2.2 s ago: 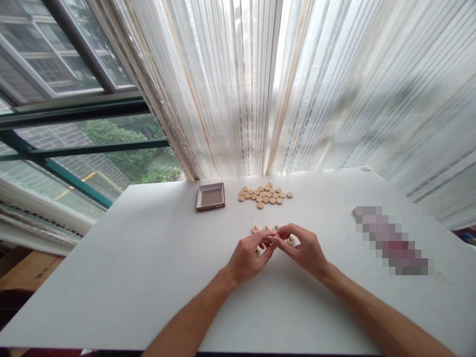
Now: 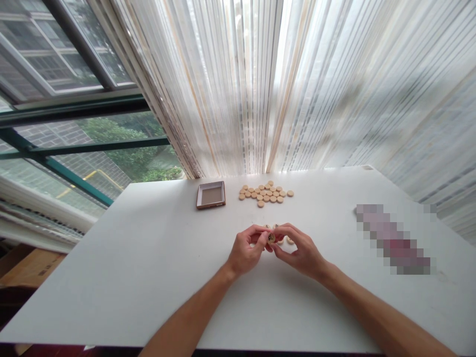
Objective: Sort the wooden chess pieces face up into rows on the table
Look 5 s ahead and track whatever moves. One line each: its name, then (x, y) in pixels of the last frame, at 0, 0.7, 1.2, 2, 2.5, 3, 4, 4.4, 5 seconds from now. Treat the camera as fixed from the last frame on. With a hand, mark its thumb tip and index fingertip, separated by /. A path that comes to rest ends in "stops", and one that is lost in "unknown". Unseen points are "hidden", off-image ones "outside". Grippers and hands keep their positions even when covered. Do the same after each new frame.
round wooden chess piece: (271, 238) (273, 235) (272, 234) (272, 240) (272, 238) (271, 240) (270, 252) stops
left hand: (269, 234)/(273, 234) (275, 242)/(274, 230) (275, 242)/(272, 230) (276, 249)/(278, 236) (274, 247)/(274, 233) (273, 247)/(274, 236) (271, 259)/(270, 249) (271, 258)/(270, 250) (273, 259)/(271, 245)
right hand: (275, 245)/(272, 236) (277, 243)/(274, 234) (279, 240)/(274, 233) (275, 239)/(280, 239) (279, 238)/(276, 236) (276, 239)/(275, 239) (291, 220)/(289, 218) stops

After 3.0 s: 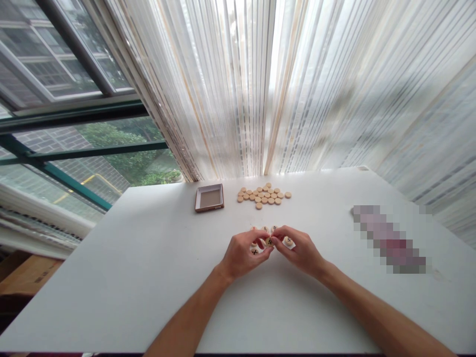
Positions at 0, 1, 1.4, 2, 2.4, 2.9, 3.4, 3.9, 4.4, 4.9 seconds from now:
round wooden chess piece: (269, 241) (269, 253) stops
round wooden chess piece: (239, 199) (239, 199) (239, 199) (239, 199) (239, 199) (241, 198) (264, 206) (276, 228) (275, 228) (278, 224)
left hand: (271, 248)/(272, 237) (270, 260)/(269, 250) (270, 259)/(268, 251) (271, 260)/(269, 246) (250, 226)/(252, 219) (244, 201)/(243, 192) (260, 213)/(259, 207) (274, 238)/(275, 233) (274, 237)/(275, 230) (257, 211)/(258, 199)
right hand: (274, 239)/(273, 239) (288, 220)/(287, 218) (289, 219)/(288, 218) (290, 217)/(289, 216) (296, 206)/(294, 207) (296, 207)/(292, 207) (291, 213)/(288, 209) (281, 238)/(274, 230) (280, 238)/(273, 231) (281, 232)/(277, 228)

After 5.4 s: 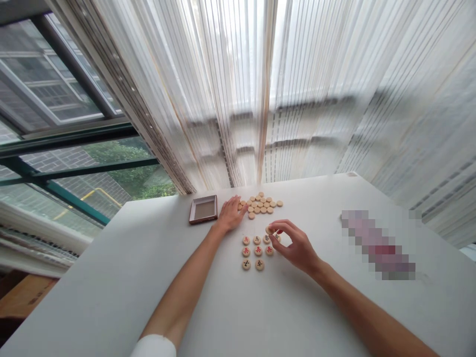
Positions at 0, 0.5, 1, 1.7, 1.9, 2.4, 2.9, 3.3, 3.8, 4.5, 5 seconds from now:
round wooden chess piece: (269, 229) (284, 217) (279, 222) (257, 244) (257, 243) (259, 244) stops
left hand: (246, 207)/(241, 199) (272, 201)/(269, 195) (267, 215)/(270, 207) (263, 249)/(261, 248) (261, 247)/(261, 244) (261, 250)/(261, 241) (260, 249)/(261, 242) stops
right hand: (273, 237)/(269, 231) (286, 222)/(284, 216) (282, 227)/(280, 220) (265, 253)/(258, 244) (265, 253)/(258, 243) (265, 253)/(260, 244) (267, 251)/(259, 245) (268, 249)/(260, 242) (268, 252)/(259, 243) (265, 253)/(261, 242) (264, 253)/(263, 246)

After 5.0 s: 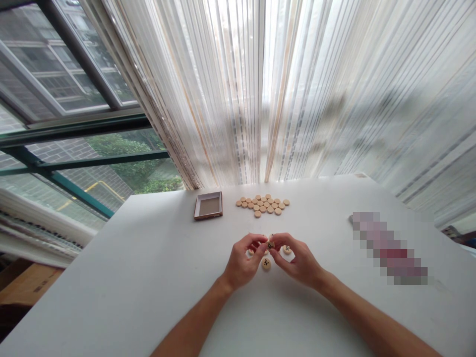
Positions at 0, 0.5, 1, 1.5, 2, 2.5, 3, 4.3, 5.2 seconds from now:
left hand: (266, 245)/(269, 241) (273, 254)/(272, 242) (270, 252)/(271, 240) (270, 249)/(271, 240) (274, 252)/(270, 245) (268, 245)/(271, 246) (269, 248)/(271, 239) (273, 258)/(274, 246) (272, 254)/(272, 243)

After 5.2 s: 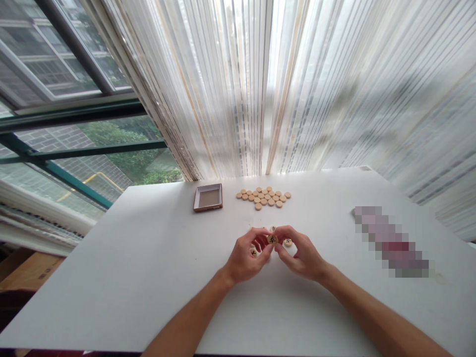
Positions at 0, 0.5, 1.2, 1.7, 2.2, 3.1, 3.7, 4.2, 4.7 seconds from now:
round wooden chess piece: (273, 239) (271, 241) (273, 240) (269, 243) (272, 241) (272, 238) (281, 229) (275, 243) (281, 256)
left hand: (273, 247)/(273, 235) (272, 246)/(272, 237) (273, 246)/(271, 236) (274, 247)/(270, 242) (268, 239)/(271, 235) (273, 247)/(274, 238) (261, 243)/(263, 242) (270, 260)/(267, 256) (270, 260)/(267, 259)
right hand: (277, 246)/(274, 239) (275, 250)/(272, 243) (274, 249)/(272, 240) (274, 253)/(269, 245) (273, 248)/(272, 240) (273, 239)/(274, 236) (287, 228)/(284, 219) (280, 248)/(279, 251) (281, 252)/(286, 257)

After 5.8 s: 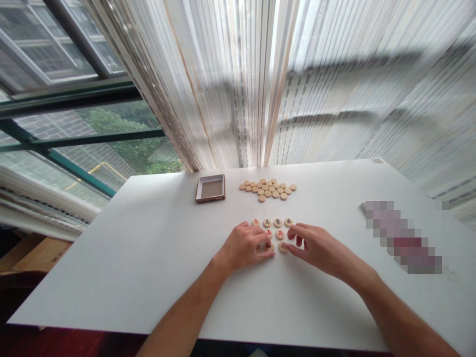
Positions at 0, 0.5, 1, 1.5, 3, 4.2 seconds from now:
round wooden chess piece: (283, 196) (283, 196) (293, 206) (274, 224) (270, 228) (271, 227)
left hand: (274, 252)/(268, 247) (272, 241)/(269, 239) (265, 232)/(262, 235) (268, 234)/(266, 221) (270, 229)/(271, 225) (272, 233)/(272, 222)
right hand: (288, 243)/(291, 243) (291, 204)/(283, 193) (293, 208)/(290, 206) (285, 220)/(278, 216) (274, 235)/(270, 227) (276, 233)/(272, 224)

